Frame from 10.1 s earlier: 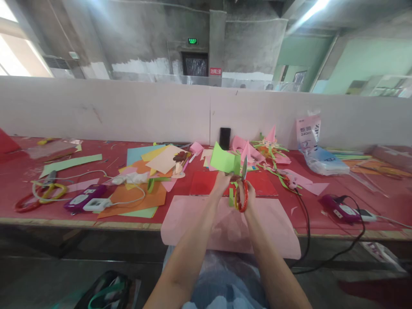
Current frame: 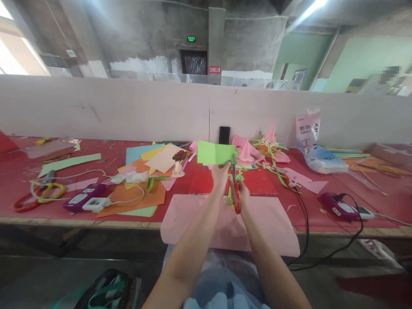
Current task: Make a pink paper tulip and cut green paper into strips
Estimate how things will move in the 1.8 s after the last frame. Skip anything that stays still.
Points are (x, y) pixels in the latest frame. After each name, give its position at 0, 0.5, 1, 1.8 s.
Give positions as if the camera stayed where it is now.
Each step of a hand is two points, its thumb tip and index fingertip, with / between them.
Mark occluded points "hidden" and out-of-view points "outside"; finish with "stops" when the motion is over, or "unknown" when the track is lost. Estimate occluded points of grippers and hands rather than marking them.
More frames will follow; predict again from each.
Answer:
green paper sheet: (216, 154) (221, 157) (221, 157) (224, 160)
left hand: (208, 164)/(209, 166) (213, 169)/(212, 174) (213, 170)/(212, 174) (215, 173)/(215, 179)

